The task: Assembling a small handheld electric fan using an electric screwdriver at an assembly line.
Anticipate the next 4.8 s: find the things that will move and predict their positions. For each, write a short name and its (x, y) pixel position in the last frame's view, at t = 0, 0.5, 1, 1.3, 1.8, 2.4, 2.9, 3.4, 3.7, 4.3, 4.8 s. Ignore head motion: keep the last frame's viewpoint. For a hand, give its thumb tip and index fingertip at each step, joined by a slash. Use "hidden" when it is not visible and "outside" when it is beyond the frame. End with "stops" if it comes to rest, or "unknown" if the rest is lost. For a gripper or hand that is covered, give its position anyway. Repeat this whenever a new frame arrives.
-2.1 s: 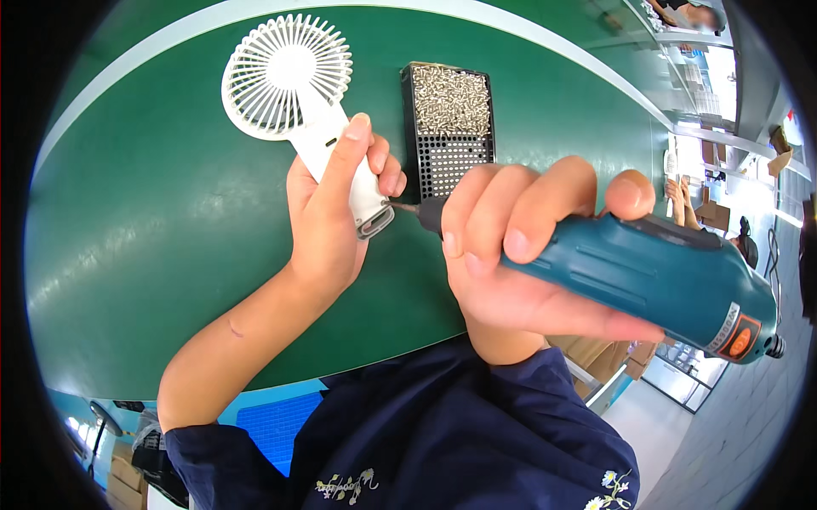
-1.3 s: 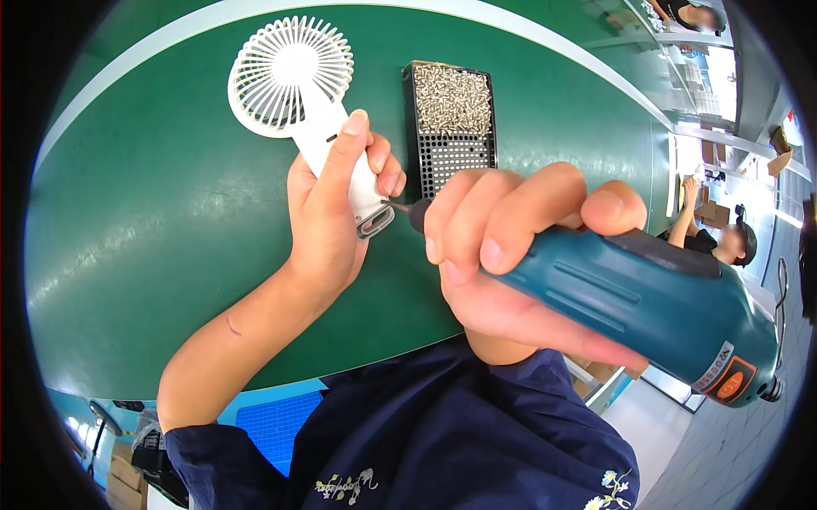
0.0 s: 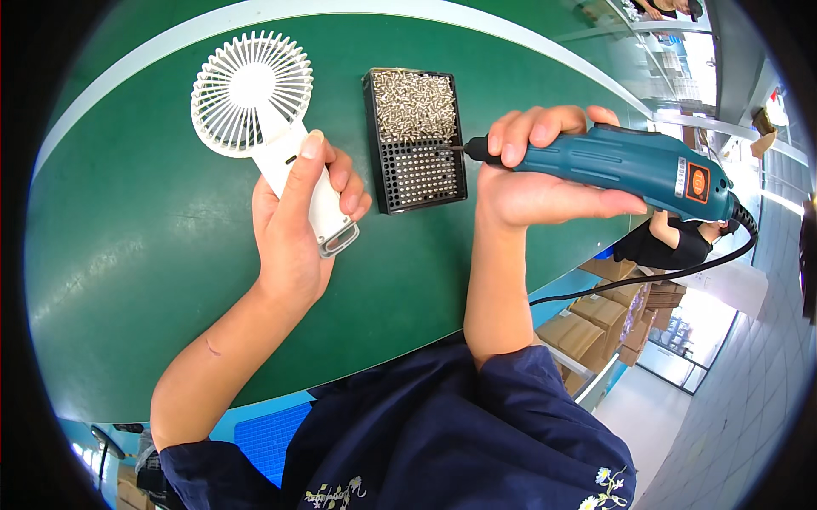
white handheld fan: (280, 143) (284, 140) (291, 138) (288, 140) (290, 140) (298, 142) (290, 148) (303, 154) (303, 162) (248, 191) (307, 172)
teal corded electric screwdriver: (600, 161) (605, 161) (585, 298) (562, 311) (546, 322) (539, 155) (532, 148) (532, 148) (532, 148) (532, 148) (628, 242)
left hand: (311, 136)/(332, 160) (304, 130)/(335, 150) (298, 125)/(341, 146) (295, 126)/(339, 149) (297, 125)/(336, 148) (319, 132)/(351, 157) (285, 137)/(338, 169) (306, 135)/(343, 158) (311, 138)/(343, 167) (251, 188)/(289, 188) (301, 182)/(348, 178)
right hand: (641, 238)/(596, 101) (647, 241)/(599, 104) (666, 366)/(649, 208) (637, 383)/(607, 209) (612, 397)/(552, 247) (535, 161)/(541, 141) (532, 205)/(527, 179) (351, 245)/(348, 250) (359, 250)/(354, 258) (502, 190)/(509, 177) (686, 272)/(679, 172)

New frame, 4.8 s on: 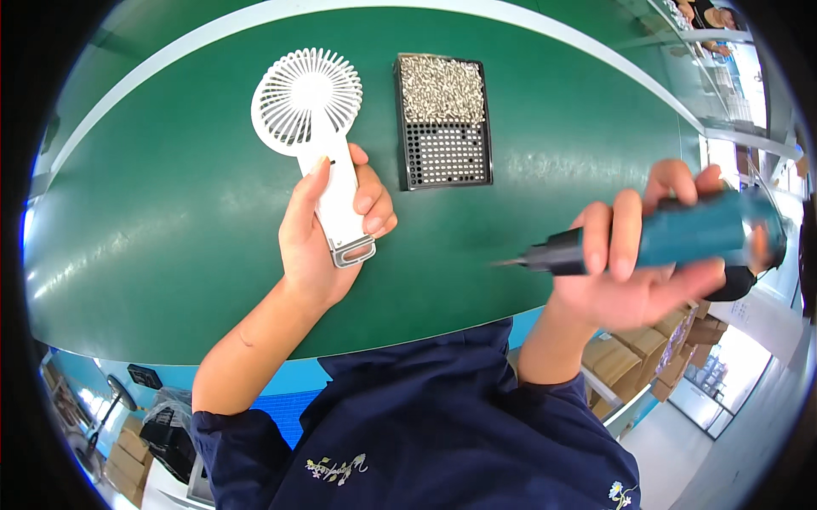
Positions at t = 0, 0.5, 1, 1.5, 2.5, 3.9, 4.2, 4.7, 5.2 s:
white handheld fan: (323, 150) (316, 156) (316, 154) (315, 154) (311, 160) (329, 180) (377, 152) (596, 144) (693, 186)
teal corded electric screwdriver: (651, 240) (560, 274) (555, 279) (562, 308) (534, 298) (444, 249) (468, 246) (587, 222) (667, 216)
left hand: (318, 159)/(361, 158) (313, 156)/(359, 158) (312, 156)/(358, 157) (318, 154)/(361, 157) (323, 156)/(363, 160) (304, 163)/(343, 162) (327, 145)/(370, 142) (513, 228)/(485, 146) (235, 235)/(195, 215)
right hand: (717, 281)/(709, 158) (669, 369)/(661, 223) (646, 312)/(612, 258) (674, 348)/(655, 279) (645, 375)/(589, 272) (395, 251)/(392, 247) (417, 250)/(414, 242) (559, 207)/(555, 197) (679, 199)/(676, 201)

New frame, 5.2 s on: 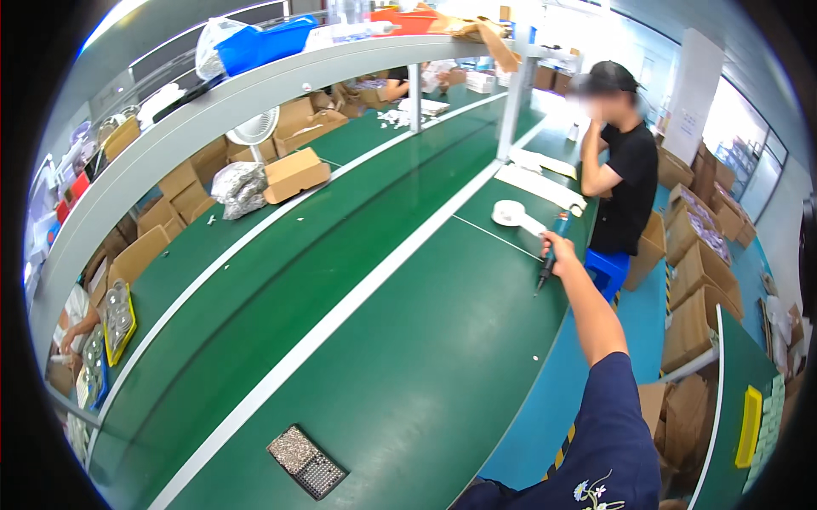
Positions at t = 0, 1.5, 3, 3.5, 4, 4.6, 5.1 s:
teal corded electric screwdriver: (553, 255) (495, 281) hidden (372, 372) (383, 417) (392, 412) (405, 387)
left hand: outside (219, 438)/(196, 436) (525, 453)/(529, 457) (334, 321)/(341, 314) (343, 352)/(345, 355) (350, 347)/(341, 332) (188, 476)/(169, 477)
right hand: (543, 232)/(544, 235) (483, 260)/(483, 261) unknown

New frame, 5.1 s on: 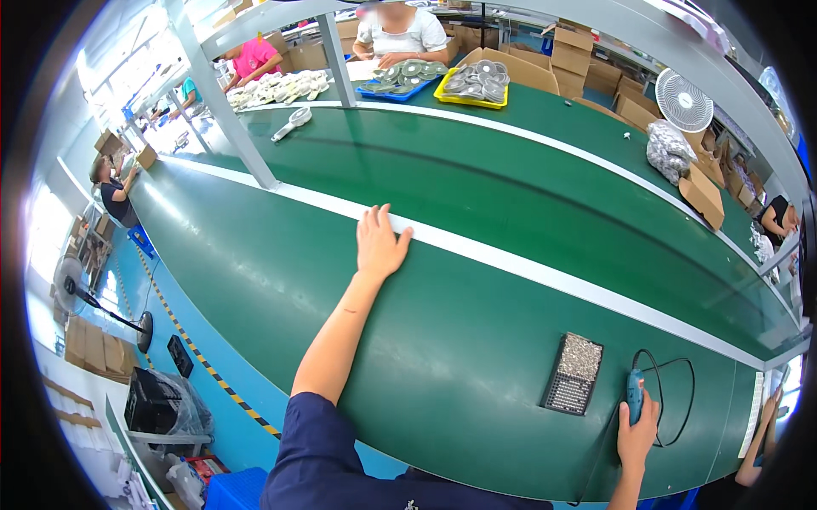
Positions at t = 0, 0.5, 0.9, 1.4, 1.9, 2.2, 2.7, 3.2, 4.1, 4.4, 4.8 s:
teal corded electric screwdriver: (634, 405) (656, 408) (661, 396) (648, 384) (645, 384) (642, 382) (643, 383) (643, 382) (643, 383) (643, 384) (669, 360)
left hand: (410, 229)/(388, 206) (407, 232)/(385, 213) (412, 232)/(391, 212) (392, 205)/(363, 191) (389, 206)/(362, 192) stops
right hand: (626, 406)/(646, 391) (660, 401)/(656, 405) (689, 381)/(675, 368) (671, 371)/(658, 362) stops

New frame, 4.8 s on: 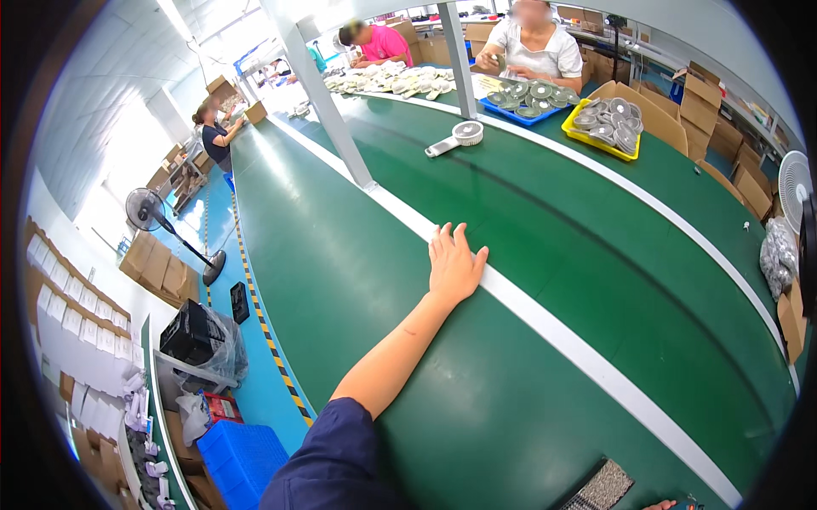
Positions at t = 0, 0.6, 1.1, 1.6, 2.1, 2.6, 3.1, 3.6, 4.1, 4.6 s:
teal corded electric screwdriver: (684, 506) outside outside outside (660, 505) hidden outside outside outside outside
white handheld fan: (456, 139) (456, 139) (456, 139) (452, 146) (511, 188) (578, 425) (581, 433) stops
left hand: (483, 251)/(458, 224) (482, 253)/(459, 227) (468, 228)/(448, 195) (434, 160)/(429, 153) (500, 208)/(513, 208) (558, 444)/(575, 446) (580, 446)/(578, 451) (579, 459)/(583, 454) (576, 446)/(585, 453) (576, 437)/(586, 456)

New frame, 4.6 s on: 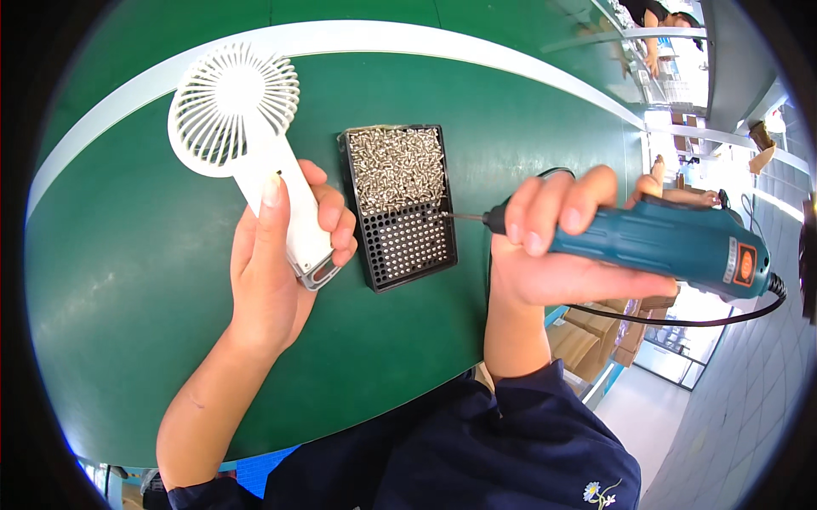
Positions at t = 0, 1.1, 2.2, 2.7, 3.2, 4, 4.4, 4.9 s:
teal corded electric screwdriver: (632, 240) (614, 280) (613, 241) (646, 260) (626, 245) (624, 242) (619, 244) (613, 239)
white handheld fan: (263, 163) (278, 163) (276, 160) (307, 169) (298, 185) (283, 184) stops
left hand: (267, 170)/(324, 172) (281, 161)/(346, 186) (281, 165)/(340, 186) (391, 250)/(372, 201) (394, 258)/(372, 217) (396, 241)/(373, 202) (393, 236)/(373, 203) (393, 233)/(375, 199)
right hand: (670, 310)/(666, 175) (644, 359)/(627, 172) (634, 301)/(624, 185) (687, 310)/(681, 206) (669, 291)/(661, 186) (680, 288)/(665, 181) (674, 294)/(668, 188) (667, 284)/(660, 186)

